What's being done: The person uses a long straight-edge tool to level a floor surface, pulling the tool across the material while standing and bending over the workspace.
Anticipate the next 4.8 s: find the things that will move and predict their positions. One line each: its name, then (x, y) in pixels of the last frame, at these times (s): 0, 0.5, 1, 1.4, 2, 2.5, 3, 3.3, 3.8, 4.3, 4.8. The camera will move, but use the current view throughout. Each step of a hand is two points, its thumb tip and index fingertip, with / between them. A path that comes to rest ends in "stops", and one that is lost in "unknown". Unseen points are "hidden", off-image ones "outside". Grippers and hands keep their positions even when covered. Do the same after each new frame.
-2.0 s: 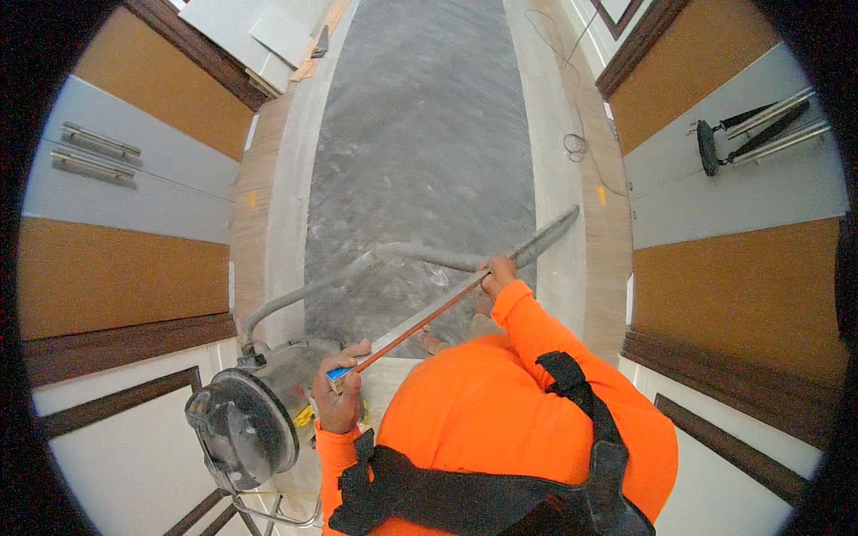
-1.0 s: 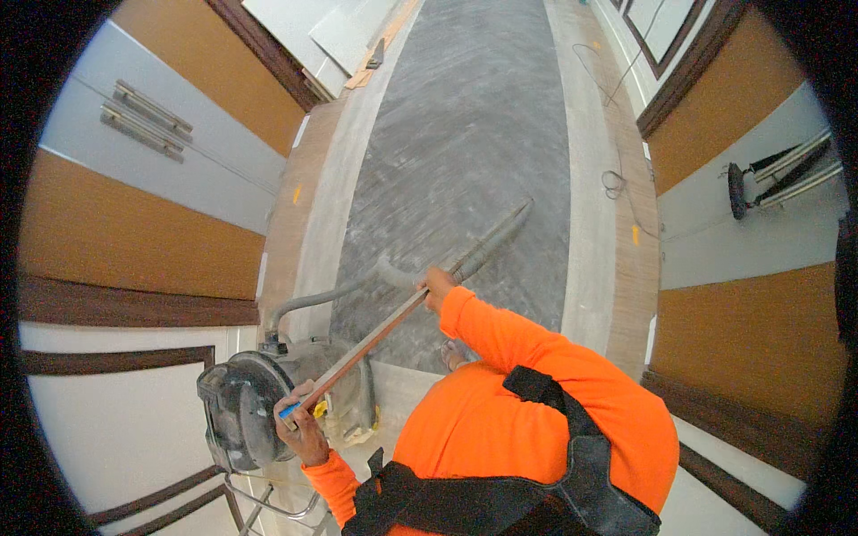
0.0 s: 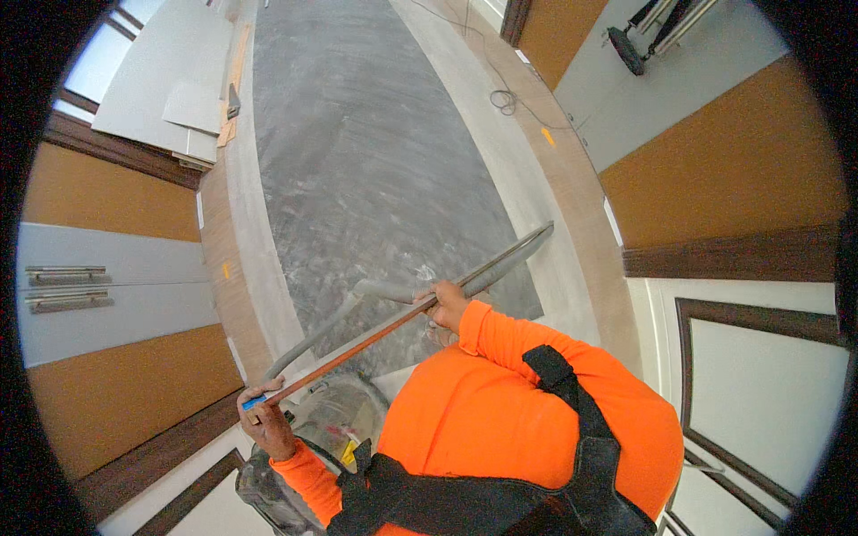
long metal bar with vacuum hose nozzle: (409, 314) (401, 309) (382, 249) (367, 243) (345, 243) (389, 262) (437, 302) (437, 280) (424, 274) (415, 298) (406, 269)
left hand: (261, 408)/(259, 389) (240, 378)/(240, 359) (218, 337)/(223, 324) (195, 288)/(201, 275) (195, 269)/(201, 261) (233, 260)/(243, 253) (314, 261)/(322, 258) (294, 250)/(303, 245) (275, 253)/(286, 246) (286, 218)/(295, 218) (247, 222)/(259, 220)
right hand: (431, 286)/(427, 287) (431, 289)/(427, 288) (403, 236)/(400, 239) (396, 234)/(394, 236) (390, 230)/(385, 228) (417, 262)/(420, 258) (462, 316)/(466, 311) (454, 282)/(455, 281) (444, 271)/(445, 266) (441, 296)/(445, 291) (440, 264)/(434, 262)

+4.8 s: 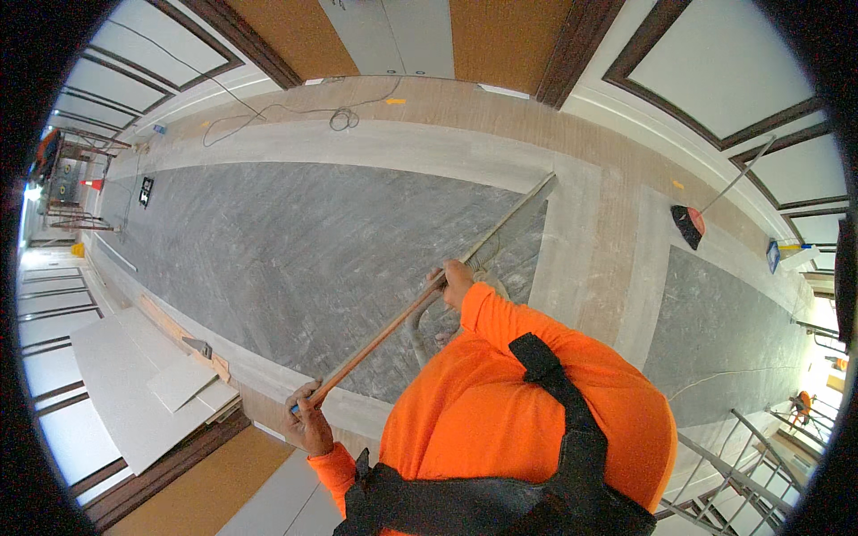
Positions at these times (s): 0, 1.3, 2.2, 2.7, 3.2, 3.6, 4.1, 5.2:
long metal bar with vacuum hose nozzle: (429, 292) (397, 316) (411, 332) (453, 319) (453, 258) (473, 240) (514, 249) (646, 277)
yellow power cord: hidden hidden (636, 451) (636, 451) (629, 446) (636, 450) (624, 512) (629, 452)
left hand: (299, 400)/(305, 389) (307, 420)/(313, 412) (450, 440)/(450, 430) (527, 425)/(518, 426) (603, 452)/(618, 463) (636, 457)/(635, 460) (632, 521)/(633, 531) (645, 455)/(630, 467)
right hand: (445, 261)/(440, 265) (424, 269)/(420, 274) (375, 270)/(381, 277) (411, 263)/(411, 260) (437, 242)/(442, 248) (450, 227)/(454, 232) (496, 226)/(498, 226) (622, 255)/(619, 255)

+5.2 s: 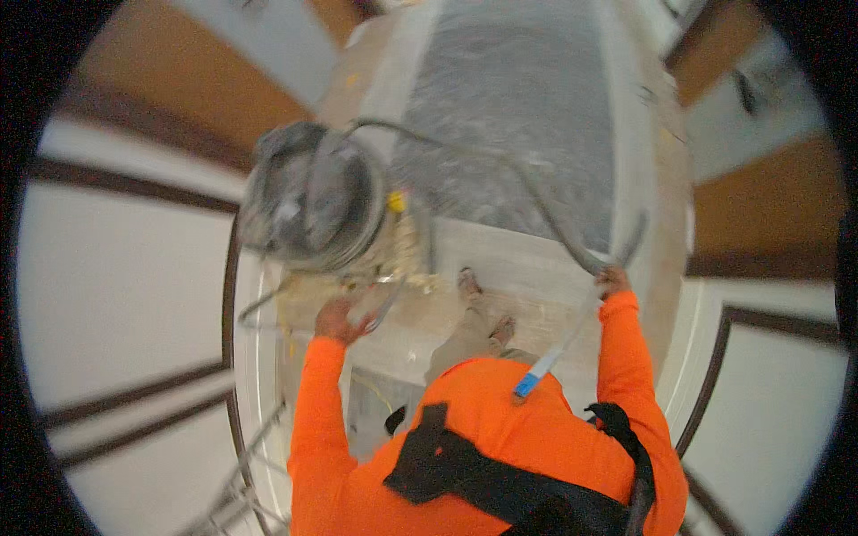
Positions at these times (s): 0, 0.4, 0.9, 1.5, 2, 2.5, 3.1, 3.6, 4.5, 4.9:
long metal bar with vacuum hose nozzle: (586, 315) (581, 297) (562, 298) (571, 279) (587, 327) (554, 361) (570, 349) (566, 310) (583, 291) (568, 233)
dusty canister vacuum cleaner: (328, 208) (342, 204) (348, 197) (349, 195) (339, 206) (345, 190) (327, 200) (319, 211) (340, 199) (353, 211)
left hand: (376, 311)/(357, 296) (376, 324)/(346, 321) (372, 321)/(342, 317) (344, 333)/(320, 324) (341, 324)/(316, 320) (347, 308)/(329, 291) (351, 295)/(332, 295) (306, 296)/(301, 308) (310, 301)/(299, 305) (298, 320)/(286, 318)
right hand: (611, 270)/(609, 270) (607, 285)/(600, 279) (584, 285)/(576, 284) (577, 266)/(576, 268) (597, 308)/(597, 311) (566, 343)/(566, 346) (582, 331)/(583, 333) (578, 298)/(582, 296) (591, 277)/(591, 271) (572, 216)/(570, 211)

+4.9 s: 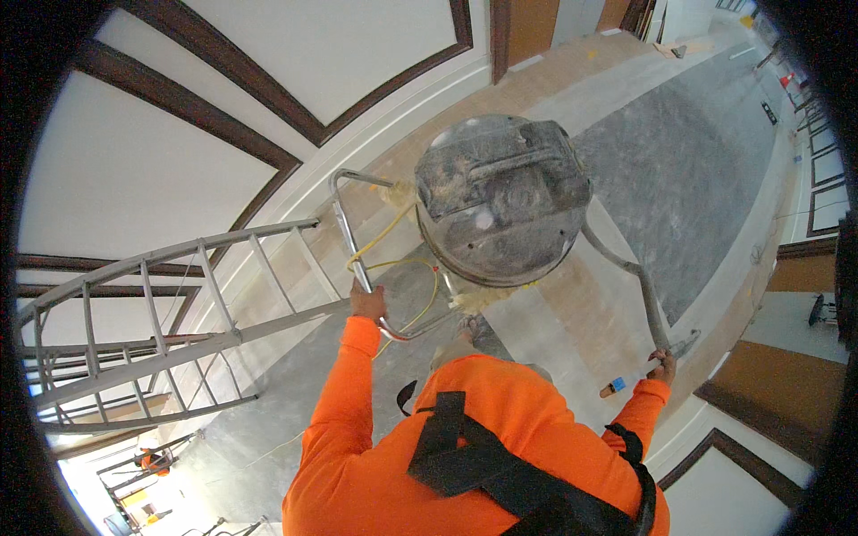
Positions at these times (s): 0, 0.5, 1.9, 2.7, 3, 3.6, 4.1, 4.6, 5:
long metal bar with vacuum hose nozzle: (650, 364) (685, 322) (650, 378) (716, 485) outside outside outside outside outside
dusty canister vacuum cleaner: (493, 208) (474, 224) (496, 236) (496, 236) (496, 236) (496, 236) (487, 239) (497, 239) (504, 250)
left hand: (378, 287)/(364, 275) (363, 289)/(331, 282) (594, 431)/(586, 398) unknown
right hand: (663, 355)/(664, 349) (697, 303)/(696, 301) (657, 372)/(646, 373) (720, 321)/(713, 316) (700, 322)/(692, 314) (608, 193)/(592, 171) (494, 189)/(470, 176) (503, 187)/(486, 168) (519, 203)/(506, 182)

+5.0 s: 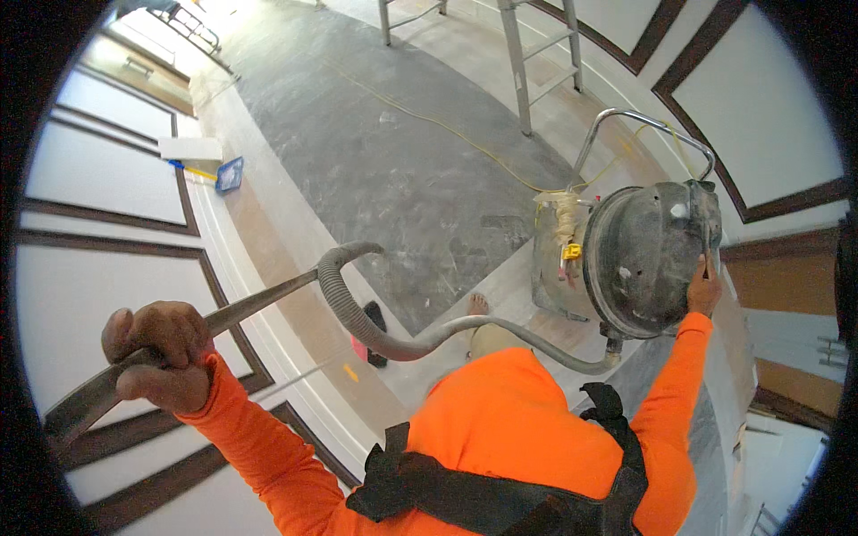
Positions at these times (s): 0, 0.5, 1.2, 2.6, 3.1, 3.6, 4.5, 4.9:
long metal bar with vacuum hose nozzle: (241, 310) (307, 48) outside (545, 26) (529, 42) (526, 51) (523, 82) (537, 61)
dusty canister vacuum cleaner: (633, 259) (632, 265) (628, 270) (594, 241) stops
left hand: (125, 397)/(112, 294) (190, 49)/outside outside (511, 43)/(534, 41) (490, 60)/(506, 69) (518, 79)/(523, 83) (500, 106)/(503, 112) (524, 88)/(530, 95)
right hand: (703, 258)/(708, 251) (701, 264)/(707, 260) (692, 273)/(699, 279) (587, 111)/(613, 141) (445, 23)/(449, 20) (487, 47)/(482, 40) (417, 59)/(426, 68) (472, 44)/(483, 54)

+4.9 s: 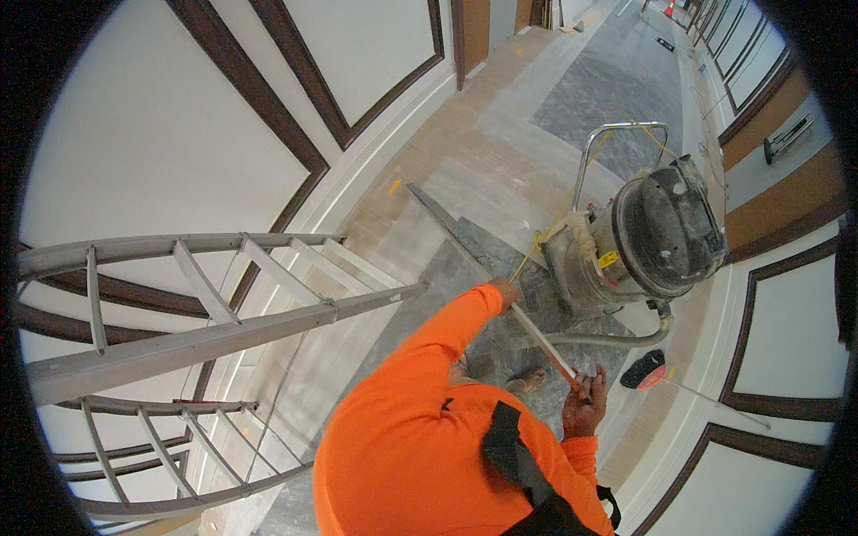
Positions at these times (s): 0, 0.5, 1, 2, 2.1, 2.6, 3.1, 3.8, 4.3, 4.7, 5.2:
long metal bar with vacuum hose nozzle: (499, 291) (546, 306) (524, 296) (591, 324) (593, 321) (541, 275) (558, 248) (551, 255) (519, 262) (491, 286) (517, 322)
left hand: (505, 307)/(510, 301) (546, 324)/(552, 318) (526, 314)/(528, 310) (586, 342)/(591, 339) (585, 337)/(591, 333) (536, 296)/(539, 291) (558, 280)/(560, 278) (543, 281)/(547, 280) (527, 286)/(530, 285) (505, 306)/(506, 304) (533, 341)/(536, 337)
right hand: (602, 378)/(597, 362) (625, 418)/(626, 402) (615, 399)/(614, 383) (671, 425)/(678, 411) (668, 421)/(674, 406) (649, 349)/(645, 335) (634, 357)/(637, 347) (605, 361)/(607, 350) (622, 350)/(623, 336) (621, 340)/(617, 325) (667, 361)/(660, 344)

